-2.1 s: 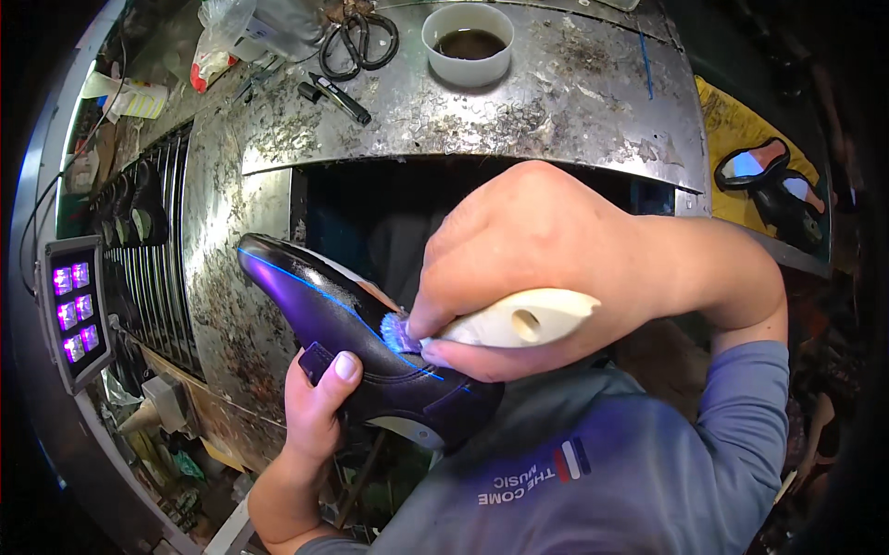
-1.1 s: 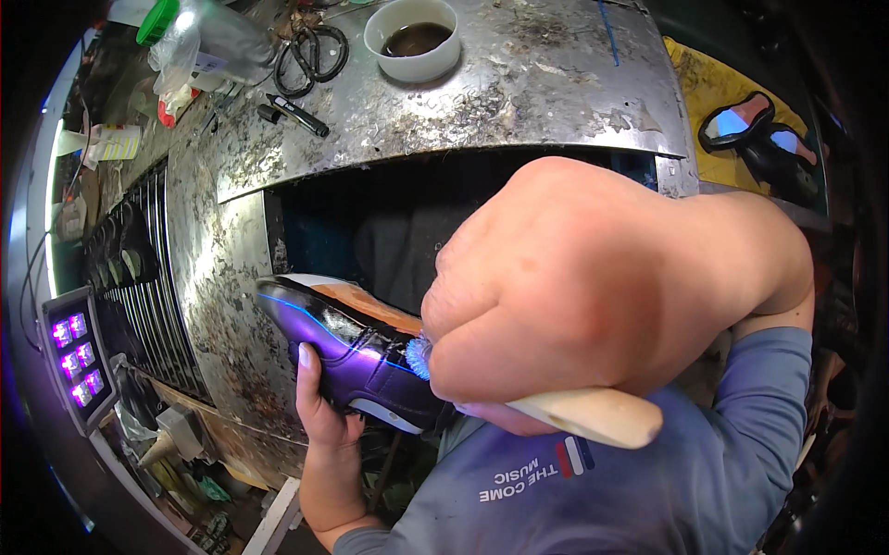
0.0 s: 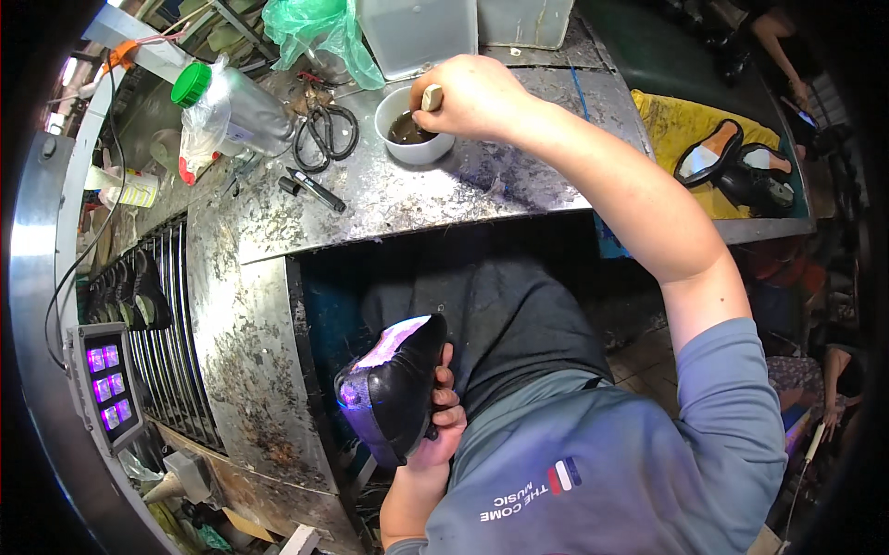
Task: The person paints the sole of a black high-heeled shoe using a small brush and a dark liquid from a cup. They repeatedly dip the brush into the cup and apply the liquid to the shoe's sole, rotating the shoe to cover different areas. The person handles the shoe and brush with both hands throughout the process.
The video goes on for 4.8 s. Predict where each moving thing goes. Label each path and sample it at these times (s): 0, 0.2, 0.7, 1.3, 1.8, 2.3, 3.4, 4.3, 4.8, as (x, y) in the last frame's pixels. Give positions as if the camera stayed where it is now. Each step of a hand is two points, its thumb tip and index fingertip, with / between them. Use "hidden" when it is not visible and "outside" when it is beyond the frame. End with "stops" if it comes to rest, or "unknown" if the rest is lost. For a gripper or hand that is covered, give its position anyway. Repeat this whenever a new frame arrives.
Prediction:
small brush with cream handle: (428, 105) (422, 84) (433, 294) (443, 371) (436, 372) (457, 365) (484, 230) (507, 190) (583, 176)
black leather shoe with strap: (392, 388) (382, 389) (374, 404) (363, 432) (357, 447) (359, 441) (349, 428) (165, 311) (155, 296)
left hand: (388, 383)/(446, 346) (385, 383)/(439, 344) (384, 381)/(423, 350) (396, 386)/(409, 382) (422, 385)/(417, 395) (423, 381)/(413, 408) (332, 413)/(339, 382) (162, 302)/(141, 312) (157, 300)/(136, 306)
right hand: (423, 117)/(423, 107) (402, 101)/(400, 88) (376, 328)/(362, 311) (418, 395)/(405, 361) (423, 411)/(409, 380) (419, 400)/(409, 386) (468, 266)/(448, 241) (503, 211)/(494, 187) (563, 192)/(554, 164)

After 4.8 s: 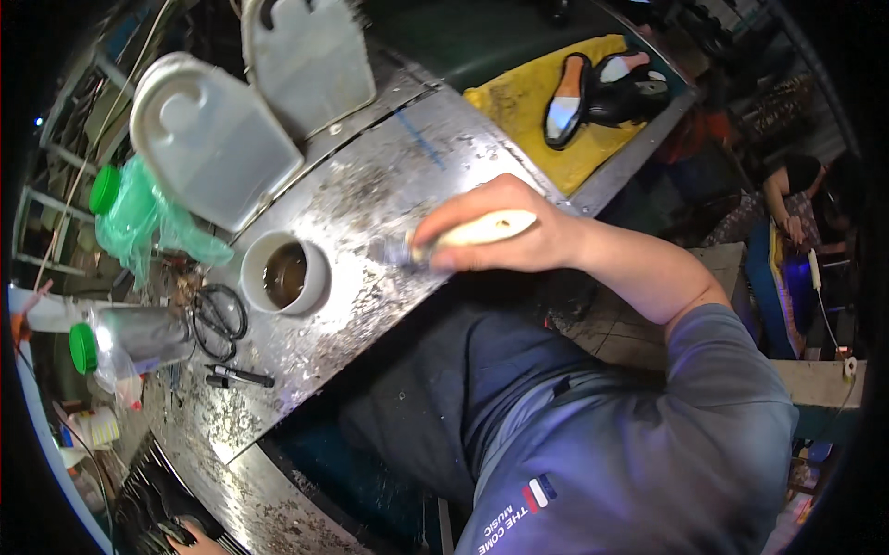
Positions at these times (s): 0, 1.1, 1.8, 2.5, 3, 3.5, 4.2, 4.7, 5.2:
small brush with cream handle: (456, 239) (572, 72) (447, 418) (249, 239) (298, 252) (440, 446) (446, 467) (506, 476) (516, 489)
black leather shoe with laces: (567, 100) (555, 96) (399, 456) (429, 512) (449, 544) (432, 541) (418, 540) (407, 532) (409, 530)
left hand: (178, 521)/(166, 534) (387, 490)/(360, 494) (479, 421)/(399, 422) (479, 531)/(417, 491) (420, 523)/(386, 540) (405, 548)/(402, 549) (399, 553)/(399, 552) (377, 545)/(365, 540) (407, 528)/(345, 527)
right hand: (445, 269)/(421, 244) (564, 69)/(562, 51) (464, 478)/(410, 438) (240, 263)/(239, 243) (289, 277)/(281, 252) (445, 482)/(417, 472) (452, 514)/(442, 508) (498, 513)/(487, 515) (483, 531)/(473, 533)

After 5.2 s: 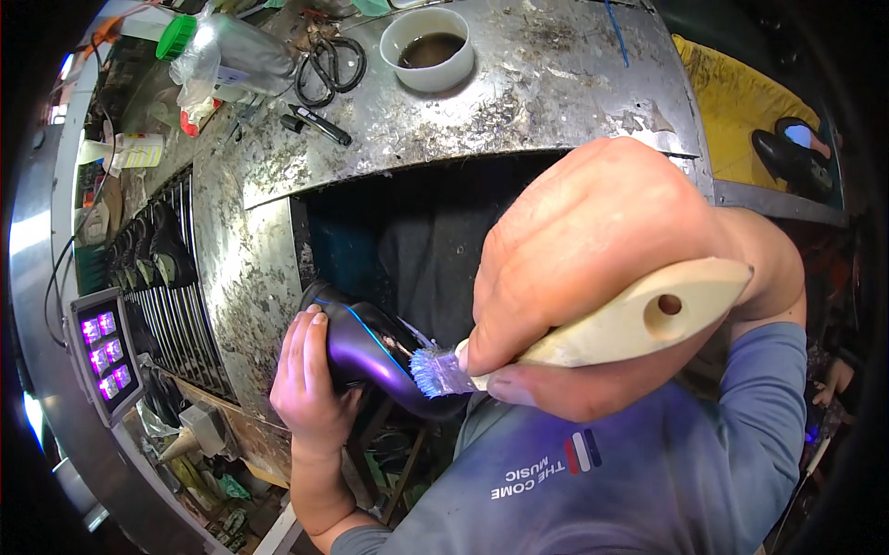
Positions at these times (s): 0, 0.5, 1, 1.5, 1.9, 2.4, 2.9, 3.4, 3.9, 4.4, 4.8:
small brush with cream handle: (576, 340) (566, 323) (521, 297) (485, 308) (482, 324) (447, 25) (445, 4) (438, 270) (462, 339) (515, 364) (552, 399)
black leather shoe with laces: (378, 354) (385, 350) (386, 337) (388, 340) (397, 353) (404, 356) (397, 356) (390, 348) (382, 349) (389, 355) (389, 353)
left hand: (374, 356)/(318, 313) (393, 367)/(334, 314) (438, 406)/(381, 332) (417, 402)/(395, 331) (385, 378)/(404, 328) (362, 362)/(392, 331) (350, 357)/(385, 325) (348, 349)/(388, 320) (342, 346)/(383, 320) (326, 344)/(367, 307) (324, 339)/(371, 304)
right hand: (490, 377)/(484, 366) (474, 343)/(465, 340) (431, 316)/(413, 307) (431, 328)/(415, 314) (442, 340)/(425, 330) (415, 52)/(412, 31) (419, 16)/(417, 3) (398, 305)/(381, 285) (425, 355)/(411, 346) (461, 368)/(456, 355) (495, 396)/(494, 375)

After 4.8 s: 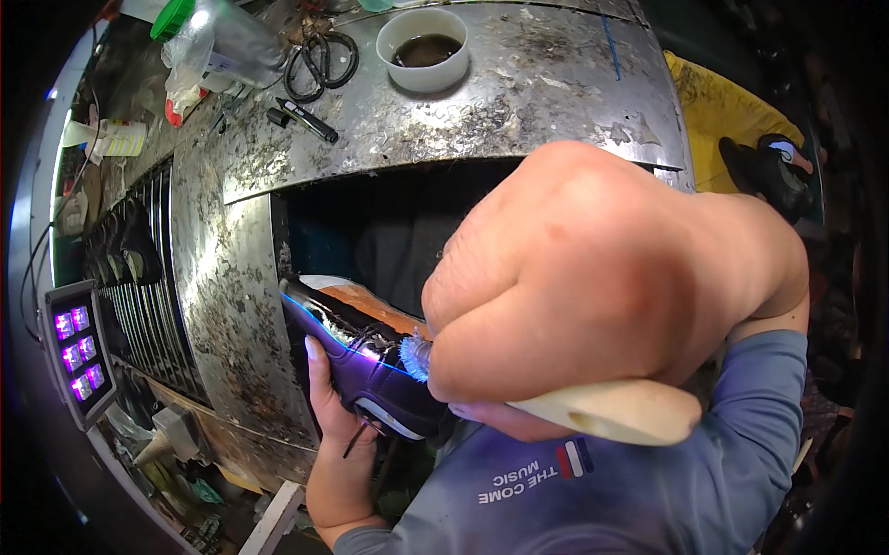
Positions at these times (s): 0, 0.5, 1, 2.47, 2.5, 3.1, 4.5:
small brush with cream handle: (556, 402) (580, 427) (447, 32) (469, 375) (469, 374) (447, 354) (447, 293)
black leather shoe with laces: (368, 358) (381, 355) (382, 339) (345, 392) (345, 392) (341, 411) (369, 399)
left hand: (302, 342)/(350, 307) (333, 332)/(374, 298) (407, 329)/(445, 304) (423, 325)/(430, 326) (423, 324)/(430, 328) (420, 340)/(413, 368) (436, 359)/(456, 348)
right hand: (496, 401)/(497, 380) (506, 418)/(489, 396) (435, 42)/(435, 33) (410, 390)/(425, 353) (410, 390)/(424, 357) (422, 396)/(406, 375) (455, 334)/(433, 319)

